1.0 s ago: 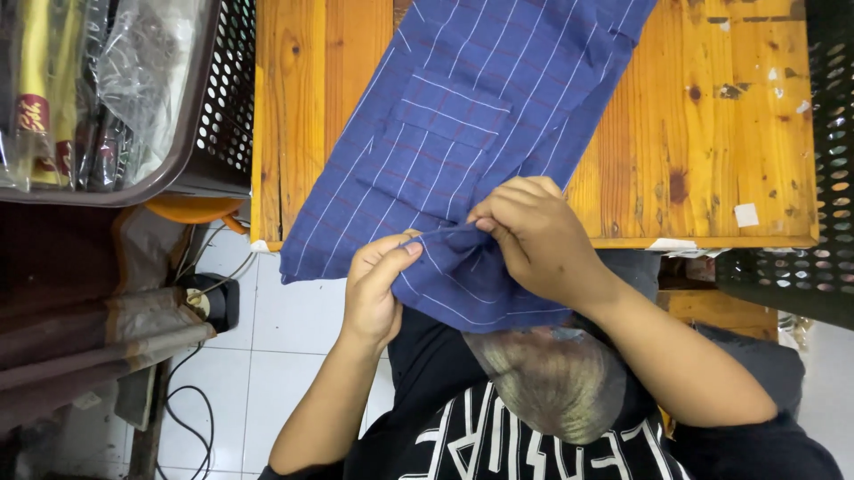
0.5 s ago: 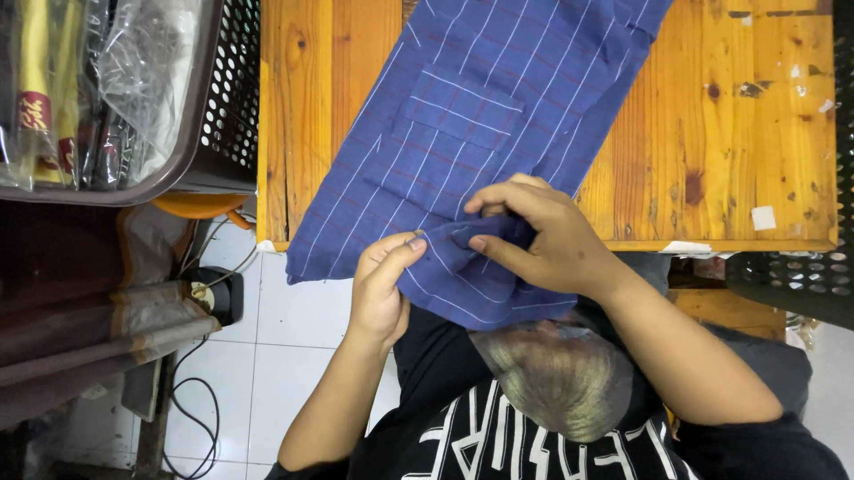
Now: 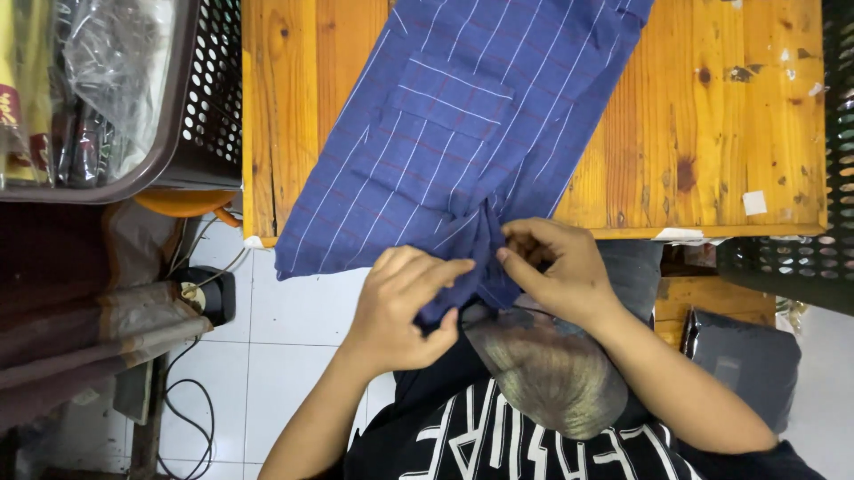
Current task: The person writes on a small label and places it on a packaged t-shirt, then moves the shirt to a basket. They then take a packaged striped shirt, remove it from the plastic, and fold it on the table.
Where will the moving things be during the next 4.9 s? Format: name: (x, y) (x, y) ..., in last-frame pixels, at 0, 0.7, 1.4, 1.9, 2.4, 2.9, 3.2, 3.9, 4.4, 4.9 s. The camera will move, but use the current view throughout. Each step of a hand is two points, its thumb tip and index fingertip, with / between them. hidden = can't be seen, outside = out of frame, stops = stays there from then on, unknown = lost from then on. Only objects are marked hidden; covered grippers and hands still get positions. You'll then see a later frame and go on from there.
blue striped shirt: (460, 147) (468, 148) (464, 149) (463, 145) (470, 152) (471, 148) (479, 146) (477, 143) (473, 140) (478, 134)
left hand: (459, 310)/(470, 275) (475, 243)/(482, 245) (481, 251)/(487, 254) (461, 233)/(466, 233) (428, 221)/(445, 229) (414, 209)/(428, 239) (466, 226)/(423, 198) (498, 166)/(503, 163) (481, 150)/(488, 164) (475, 110)/(481, 112)
right hand: (502, 257)/(502, 240) (493, 241)/(490, 246) (494, 245)/(497, 241) (484, 242)/(485, 244) (533, 212)/(529, 208) (548, 232)/(555, 197) (547, 204)/(550, 174) (561, 147)/(527, 128) (545, 177)/(528, 194) (579, 170)/(539, 189)

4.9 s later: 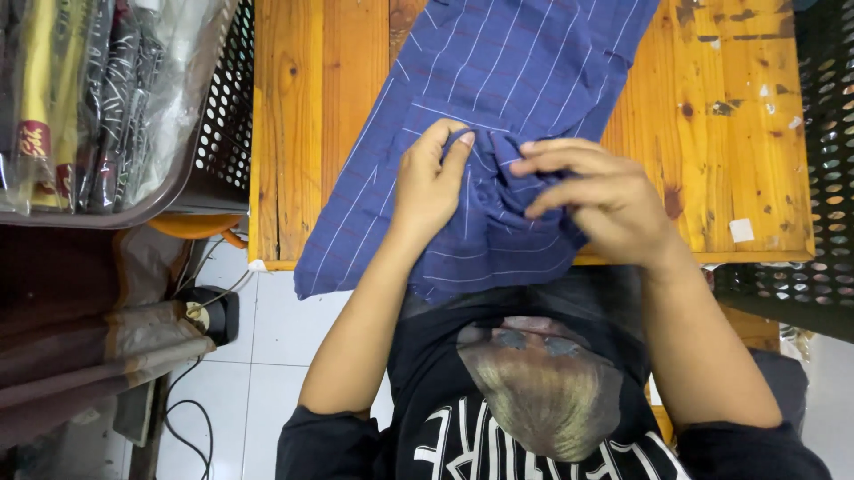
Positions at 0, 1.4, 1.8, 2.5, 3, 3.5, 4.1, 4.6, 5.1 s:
left hand: (468, 138)/(474, 139) (477, 126)/(475, 107) (468, 128)/(479, 116) (486, 150)/(491, 116) (459, 118)/(479, 116) (497, 161)/(491, 111) (463, 247)/(481, 244) (461, 276)/(481, 259) (432, 311)/(443, 285)
right hand: (565, 194)/(527, 212) (528, 121)/(520, 103) (542, 120)/(531, 103) (564, 100)/(542, 118) (560, 101)/(541, 118) (568, 109)/(554, 127) (543, 250)/(554, 235) (575, 272)/(587, 266) (523, 375)/(494, 316)

